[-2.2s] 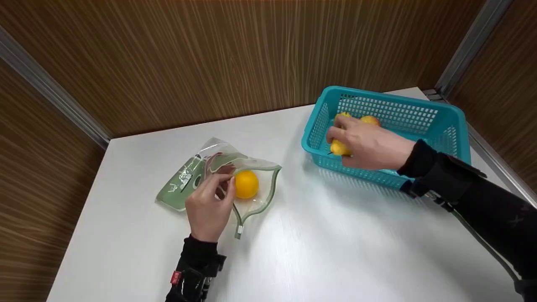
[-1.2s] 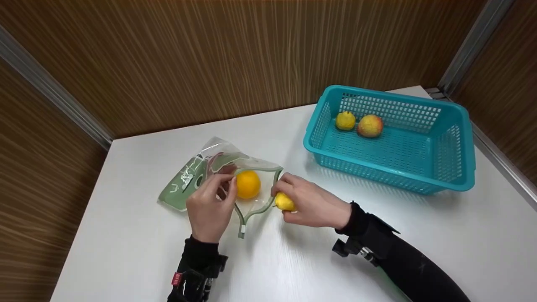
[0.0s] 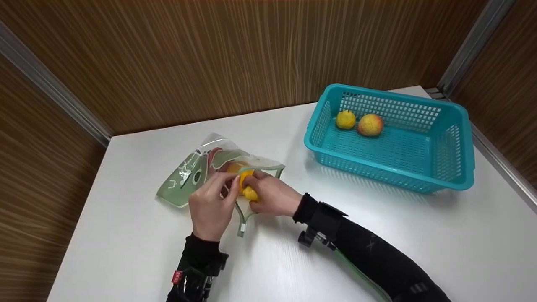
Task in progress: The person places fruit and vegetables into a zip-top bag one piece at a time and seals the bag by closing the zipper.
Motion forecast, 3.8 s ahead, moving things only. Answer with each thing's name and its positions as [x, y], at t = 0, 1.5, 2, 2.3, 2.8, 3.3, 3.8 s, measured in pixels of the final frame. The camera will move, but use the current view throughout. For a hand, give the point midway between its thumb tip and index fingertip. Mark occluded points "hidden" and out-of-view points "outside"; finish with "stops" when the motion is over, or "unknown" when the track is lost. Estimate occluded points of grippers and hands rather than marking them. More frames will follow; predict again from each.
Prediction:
right hand: [253, 193] [244, 183] [261, 194] [264, 197] [283, 187] [319, 167] [353, 138]

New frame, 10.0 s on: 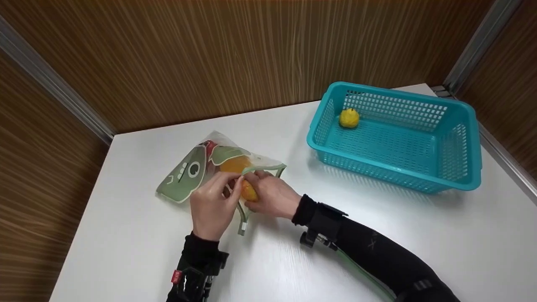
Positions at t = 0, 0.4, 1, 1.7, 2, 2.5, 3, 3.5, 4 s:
red-yellow apple: [249, 190] [242, 191] [236, 189] [243, 184] stops
right hand: [250, 190] [241, 190] [243, 184] [248, 183] [258, 188] [275, 192] [279, 190] [305, 182] unknown

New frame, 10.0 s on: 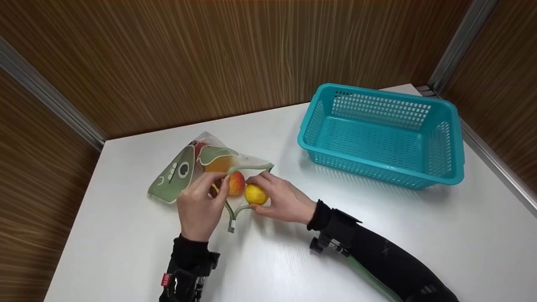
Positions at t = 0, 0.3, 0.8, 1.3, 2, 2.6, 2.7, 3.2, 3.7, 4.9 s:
green printed zip-top bag: [211, 172] [211, 172] [209, 172] [209, 171] [209, 171] [209, 171] [208, 170] [209, 170] [211, 173] [236, 177]
yellow pear: [256, 194] [244, 191] [236, 189] [233, 188] [235, 186] [239, 186] [239, 186] [239, 186] [239, 186] [255, 192]
left hand: [233, 175] [236, 176] [236, 177] [236, 176] [232, 175] [230, 174] [229, 174] [230, 173] [231, 174] [270, 195]
right hand: [253, 193] [243, 188] [236, 186] [233, 184] [239, 187] [266, 185] [269, 181] [277, 166] [270, 180] [302, 148]

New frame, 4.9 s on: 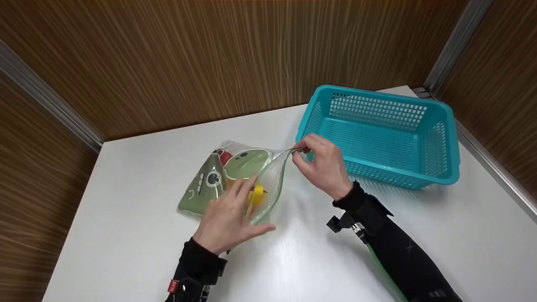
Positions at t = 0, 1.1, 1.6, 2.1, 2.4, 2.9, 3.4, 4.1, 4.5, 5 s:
green printed zip-top bag: [235, 179] [244, 169] [252, 176] [255, 181] stops
yellow pear: [255, 195] [255, 171] [277, 179] [283, 191] [286, 186] [284, 185] hidden hidden hidden hidden
left hand: [269, 196] [207, 169] [210, 168] [230, 176] [226, 173] [224, 172] [230, 172] [239, 175] [242, 177] [235, 175]
right hand: [300, 150] [320, 146] [322, 155] [287, 173] [291, 170] [287, 166] [258, 167] [251, 173] stops

